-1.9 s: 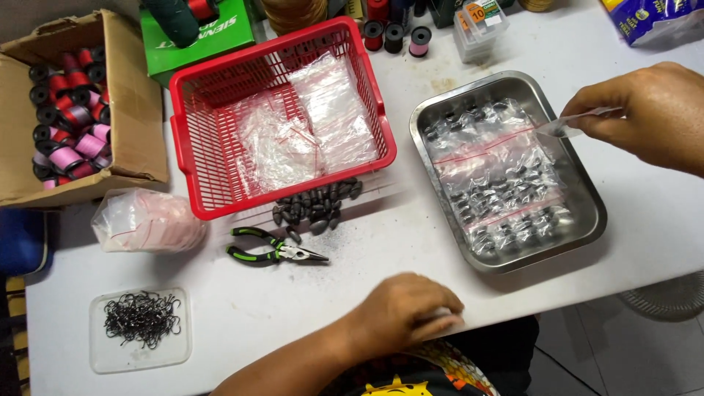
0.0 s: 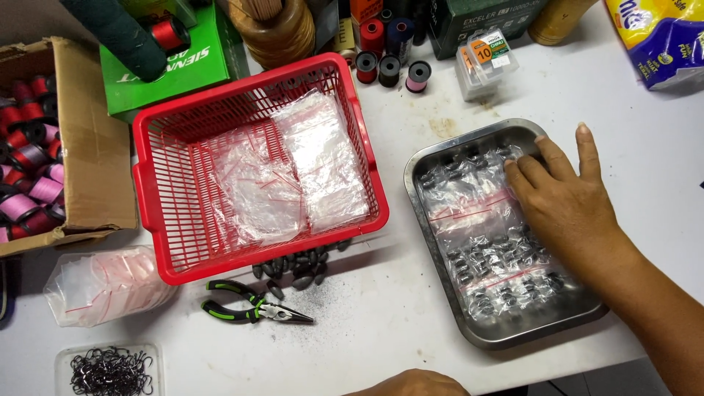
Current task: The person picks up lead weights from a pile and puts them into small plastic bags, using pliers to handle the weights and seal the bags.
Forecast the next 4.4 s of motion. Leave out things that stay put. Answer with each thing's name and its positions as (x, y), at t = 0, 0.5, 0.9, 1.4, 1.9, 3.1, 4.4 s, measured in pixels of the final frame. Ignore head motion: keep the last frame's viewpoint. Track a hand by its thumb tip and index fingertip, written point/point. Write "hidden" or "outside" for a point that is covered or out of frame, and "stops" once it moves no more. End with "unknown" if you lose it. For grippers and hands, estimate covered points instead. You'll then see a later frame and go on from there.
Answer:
small clear zip bag with weights: (508, 176) (503, 177) (502, 176) (492, 185) (491, 180) (505, 196) (505, 196)
right hand: (534, 187)/(511, 163) (529, 189)/(507, 161) (537, 197)/(505, 159) (469, 214)/(486, 162) (455, 213)/(472, 161) (477, 394)/(496, 345) outside/(498, 337)

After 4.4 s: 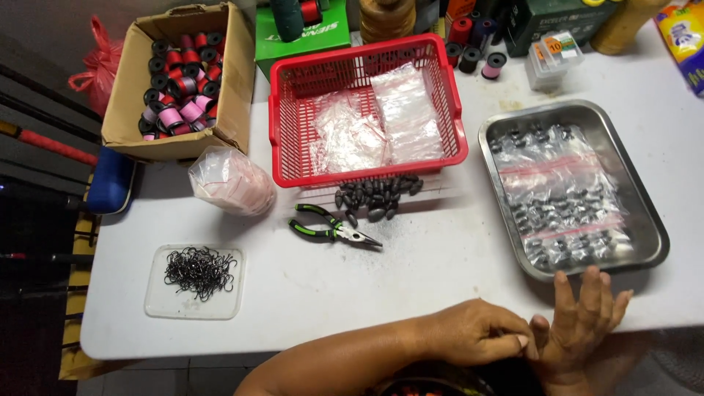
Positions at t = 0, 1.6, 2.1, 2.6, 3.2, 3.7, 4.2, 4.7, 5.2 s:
left hand: (523, 343)/(533, 355) (521, 312)/(529, 326) (523, 313)/(532, 324) (515, 306)/(527, 315) (373, 197)/(374, 191) (330, 220)/(328, 207) (344, 230)/(340, 221) (342, 233)/(342, 220) (336, 201)/(332, 206)
right hand: (536, 320)/(560, 274) (310, 369)/(301, 364) unknown

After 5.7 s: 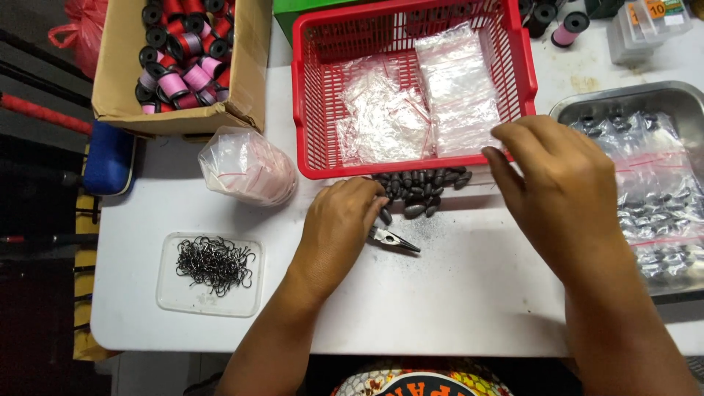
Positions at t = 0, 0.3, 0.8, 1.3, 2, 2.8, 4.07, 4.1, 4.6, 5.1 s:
empty small clear zip bag: hidden hidden hidden (402, 158) (414, 183) (468, 135) (451, 150) (451, 154) hidden hidden
left hand: (384, 203)/(380, 197) (383, 203)/(380, 195) (385, 207)/(381, 199) (374, 185)/(349, 146) (391, 191)/(388, 179) (339, 162)/(344, 159) (382, 199)/(378, 195) (381, 203)/(378, 196) (387, 219)/(377, 214) (395, 208)/(388, 206)
right hand: (488, 147)/(500, 137) (423, 131)/(425, 120) (417, 129)/(415, 120) (425, 162)/(409, 148) (442, 187)/(432, 176) (518, 126)/(526, 121) (489, 123)/(486, 124) (493, 127)/(489, 127) (478, 180)/(477, 177) (460, 201)/(453, 196)

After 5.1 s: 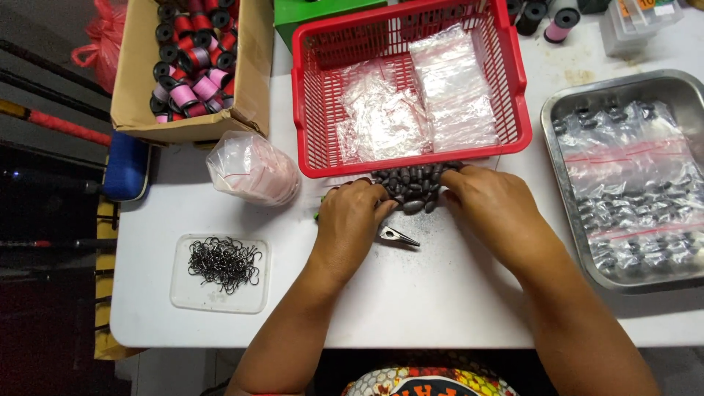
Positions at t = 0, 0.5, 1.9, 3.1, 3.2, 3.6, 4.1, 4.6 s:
oval lead weight: hidden hidden hidden (400, 200) (400, 200) (401, 196) (390, 192) (414, 205)
left hand: (392, 206)/(385, 205) (355, 203)/(353, 192) (365, 202)/(363, 195) (410, 202)/(416, 190) (410, 202)/(414, 190) (393, 192)/(395, 186) (386, 188)/(395, 194) (407, 200)/(414, 203)
right hand: (454, 197)/(447, 192) (453, 190)/(444, 196) (427, 191)/(444, 197) (401, 203)/(401, 200) (400, 203)/(397, 198) (503, 143)/(512, 130) (507, 140)/(508, 136) (517, 132)/(512, 125)

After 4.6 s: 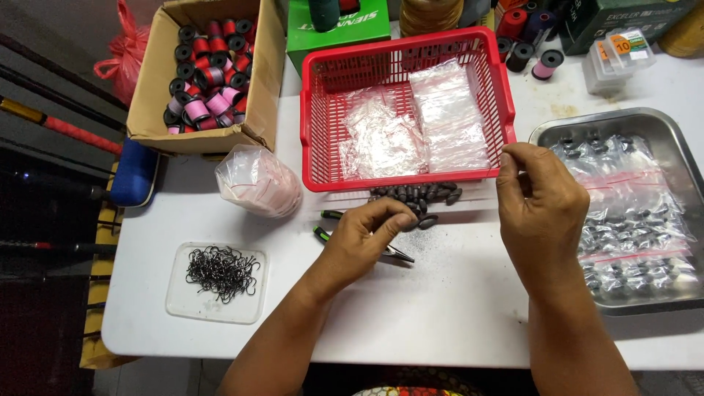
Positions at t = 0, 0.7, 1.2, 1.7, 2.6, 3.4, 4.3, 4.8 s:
oval lead weight: (412, 221) (413, 223) (416, 222) (416, 223) (446, 167) (430, 197) (430, 207) (435, 207)
left hand: (406, 216)/(413, 219) (409, 225)/(401, 220) (411, 224)/(400, 220) (412, 223)/(413, 217) (450, 181)/(449, 166) (434, 204)/(436, 185) (439, 213)/(437, 198) (438, 215)/(444, 201)
right hand: (508, 158)/(504, 151) (483, 170)/(483, 157) (478, 173)/(476, 160) (472, 173)/(466, 161) (524, 154)/(516, 147) (482, 191)/(469, 188) (462, 197)/(453, 190) (462, 190)/(458, 195)

